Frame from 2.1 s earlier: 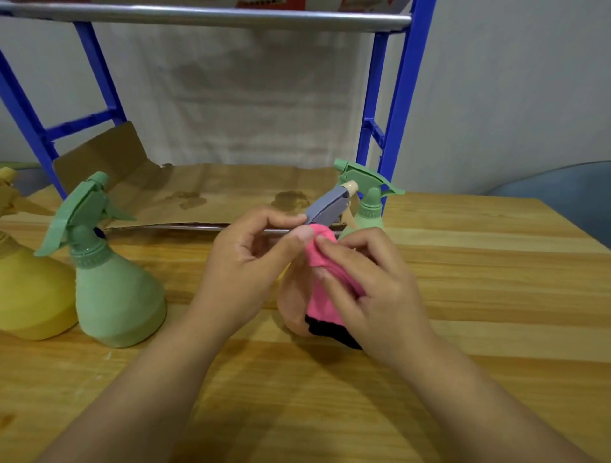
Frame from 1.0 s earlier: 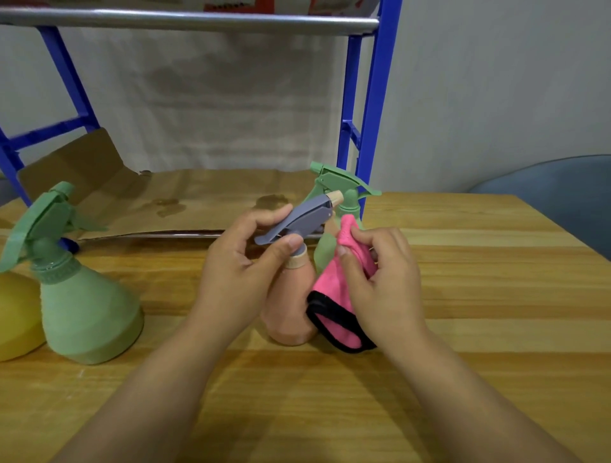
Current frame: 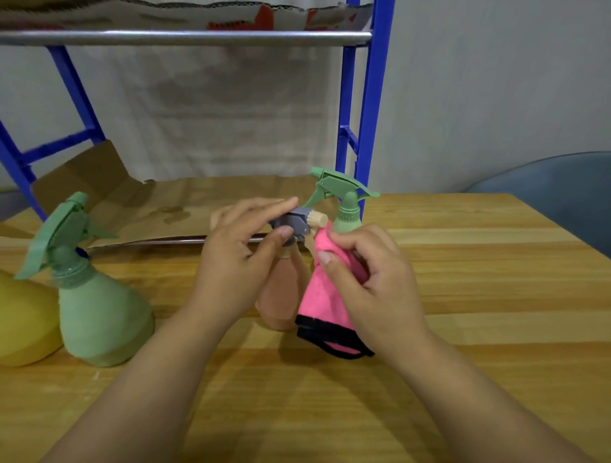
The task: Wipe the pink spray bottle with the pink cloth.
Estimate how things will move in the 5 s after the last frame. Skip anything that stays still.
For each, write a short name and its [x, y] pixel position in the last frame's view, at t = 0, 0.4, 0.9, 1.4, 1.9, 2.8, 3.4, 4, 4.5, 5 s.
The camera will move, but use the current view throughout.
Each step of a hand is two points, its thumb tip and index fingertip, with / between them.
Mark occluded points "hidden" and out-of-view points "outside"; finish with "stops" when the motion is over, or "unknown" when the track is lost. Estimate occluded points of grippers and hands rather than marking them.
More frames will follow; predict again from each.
pink spray bottle: [286, 269] [292, 270] [281, 256] [271, 241] [276, 255] [285, 259] [292, 253] [294, 246] stops
pink cloth with black trim: [330, 296] [355, 303] [337, 290] [274, 284] [305, 292] [326, 315] [325, 294] [322, 286] [330, 287] [329, 284]
left hand: [287, 225]/[297, 192] [316, 226]/[318, 182] [260, 212]/[263, 182] [251, 207]/[259, 192] [245, 207]/[255, 192] [292, 298]/[269, 248] [302, 306]/[283, 244] [288, 300]/[282, 244] [288, 317]/[284, 247] [280, 304]/[286, 247]
right hand: [321, 253]/[320, 245] [350, 262]/[343, 249] [327, 254]/[324, 232] [266, 257]/[267, 245] [297, 255]/[303, 240] [319, 280]/[320, 255] [322, 266]/[324, 239] [321, 258]/[312, 221] [331, 252]/[311, 225] [329, 247]/[319, 221]

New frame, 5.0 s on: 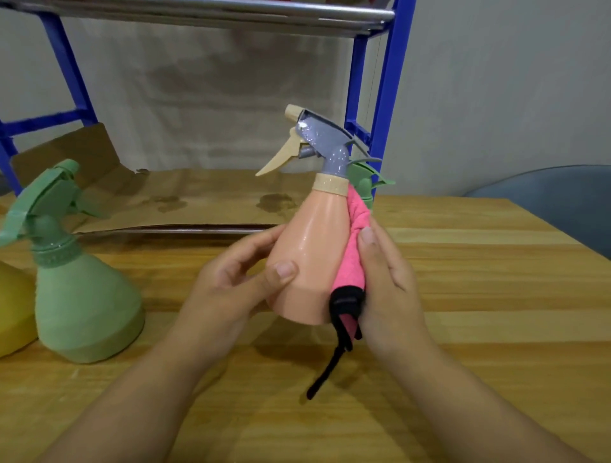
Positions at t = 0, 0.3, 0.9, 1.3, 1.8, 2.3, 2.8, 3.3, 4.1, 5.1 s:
pink spray bottle: [320, 221] [312, 213] [323, 222] [314, 224] [318, 229] [299, 221] [313, 219] [319, 225] [316, 222] [308, 216]
pink cloth with black trim: [351, 267] [330, 264] [357, 266] [340, 264] [357, 265] [335, 256] [339, 260] [351, 267] [336, 264] [337, 261]
left hand: [305, 281]/[303, 226] [294, 262]/[282, 216] [305, 286]/[295, 225] [313, 295]/[296, 230] [307, 295]/[296, 229] [292, 286]/[279, 222] [310, 269]/[284, 222] [304, 275]/[297, 224] [289, 254]/[300, 215] [317, 273]/[300, 215]
right hand: [354, 225]/[341, 199] [337, 235]/[340, 187] [359, 224]/[339, 217] [346, 232]/[350, 196] [363, 221]/[348, 203] [342, 234]/[335, 186] [349, 224]/[349, 177] [360, 222]/[342, 189] [344, 229]/[353, 175] [344, 231]/[346, 177]

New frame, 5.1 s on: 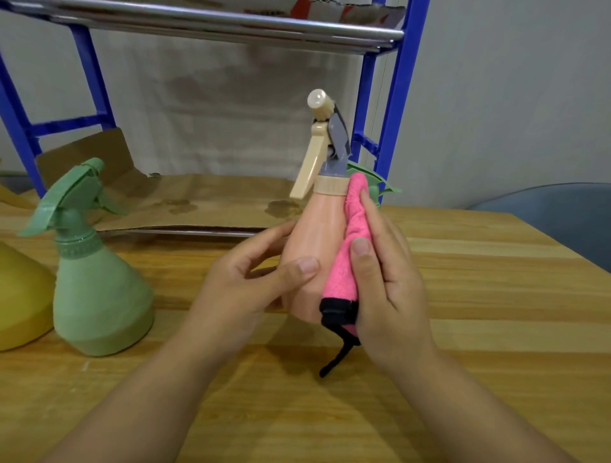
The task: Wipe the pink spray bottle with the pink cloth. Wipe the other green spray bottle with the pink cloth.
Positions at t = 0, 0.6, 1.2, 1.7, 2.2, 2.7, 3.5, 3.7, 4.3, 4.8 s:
pink spray bottle: [325, 214] [325, 224] [320, 234] [294, 229] [301, 237] [313, 220] [286, 201] stops
pink cloth with black trim: [347, 262] [358, 266] [356, 273] [347, 310] [371, 315] [376, 315] [305, 346] [270, 345] [259, 305] [244, 279]
green spray bottle: [91, 269] [91, 269] [91, 269] [91, 269] [91, 269] [91, 269] [91, 269] [91, 269] [113, 269] [197, 278]
left hand: [328, 271]/[311, 217] [326, 291]/[317, 225] [330, 299]/[323, 240] [307, 279]/[282, 233] [304, 281]/[280, 243] [313, 262]/[288, 236] [149, 338]/[127, 326] [97, 311]/[59, 284] [125, 244]/[114, 217] [214, 273]/[220, 230]
right hand: [355, 232]/[357, 182] [367, 226]/[348, 188] [366, 234]/[341, 207] [328, 275]/[327, 239] [354, 288]/[349, 255] [359, 286]/[355, 253] [274, 325]/[266, 276] [232, 326]/[232, 271] [232, 282]/[234, 244] [234, 262]/[219, 226]

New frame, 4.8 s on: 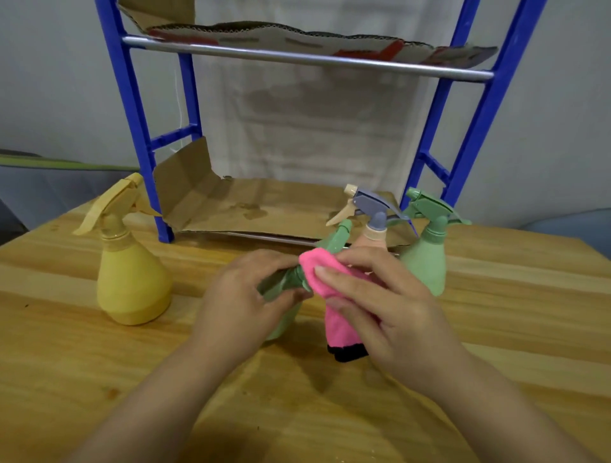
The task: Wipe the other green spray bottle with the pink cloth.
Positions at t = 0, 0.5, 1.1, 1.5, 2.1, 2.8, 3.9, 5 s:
pink cloth with black trim: [339, 304] [347, 305] [380, 291] [371, 290] [355, 294] [342, 319] [366, 319] [380, 317]
green spray bottle: [289, 291] [301, 295] [306, 297] [310, 299] [309, 299] [303, 301] [310, 304] [313, 297]
left hand: [308, 292]/[313, 255] [324, 292]/[325, 259] [314, 289]/[310, 255] [305, 254]/[300, 229] [294, 257]/[311, 242] [311, 258]/[313, 241] [314, 264]/[327, 237] [290, 230]/[291, 208]
right hand: [331, 288]/[320, 257] [340, 280]/[327, 249] [376, 267]/[373, 238] [362, 263]/[369, 224] [353, 256]/[360, 224] [332, 285]/[334, 250] [357, 282]/[359, 256] [369, 280]/[371, 252]

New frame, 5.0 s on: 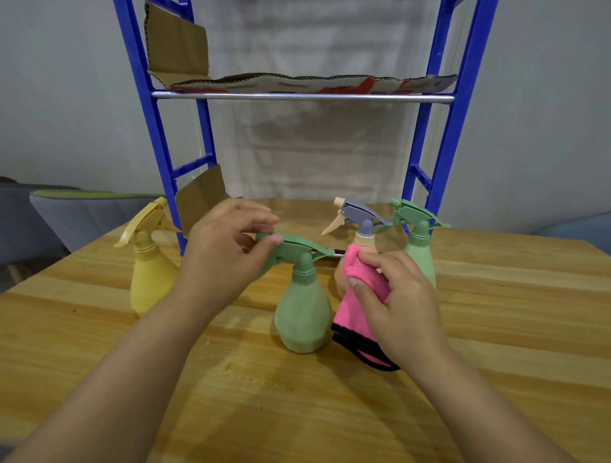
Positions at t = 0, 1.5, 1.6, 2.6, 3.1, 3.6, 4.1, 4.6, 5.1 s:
pink cloth with black trim: [362, 307] [285, 324] [299, 313] [347, 324] [345, 332] [358, 283] [383, 287] [388, 294] [393, 295]
green spray bottle: [304, 291] [291, 270] [284, 286] [297, 291] [303, 286] [336, 249] [362, 253] [368, 255] [373, 260]
left hand: [281, 235]/[281, 218] [270, 248]/[281, 233] [274, 246]/[281, 235] [288, 287]/[277, 250] [315, 313]/[299, 274] [343, 278]/[335, 234] [355, 285]/[353, 243] [351, 288]/[353, 251] [348, 295]/[353, 259]
right hand: [351, 276]/[353, 252] [276, 294]/[276, 277] [295, 280]/[298, 261] [336, 295]/[338, 270] [337, 302]/[337, 272] [358, 274]/[358, 232] [393, 258]/[388, 229] [397, 260]/[385, 234] [404, 263]/[396, 250]

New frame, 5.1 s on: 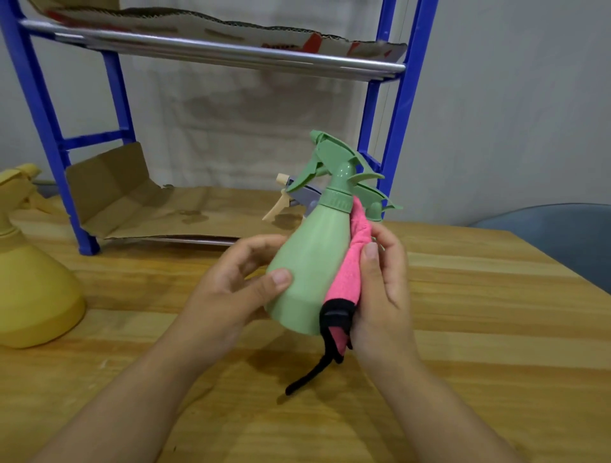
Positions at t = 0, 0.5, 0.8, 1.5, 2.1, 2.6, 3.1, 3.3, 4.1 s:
pink cloth with black trim: [347, 279] [345, 278] [337, 281] [340, 290] [330, 280] [351, 280] [343, 278] [335, 281] [329, 281]
green spray bottle: [323, 237] [320, 241] [318, 239] [319, 243] [307, 237] [325, 231] [312, 231] [315, 235] [306, 244]
left hand: [291, 282]/[298, 239] [291, 286]/[296, 254] [304, 299]/[304, 248] [305, 302]/[307, 251] [297, 276]/[299, 252] [298, 270]/[303, 256] [307, 291]/[307, 253] [302, 275]/[306, 256] [305, 292]/[309, 250]
right hand: [359, 239]/[349, 222] [360, 240]/[345, 225] [351, 246]/[347, 215] [360, 245]/[341, 227] [318, 272]/[332, 211] [347, 244]/[340, 211] [340, 247]/[335, 199] [342, 248]/[337, 208] [336, 254]/[336, 210]

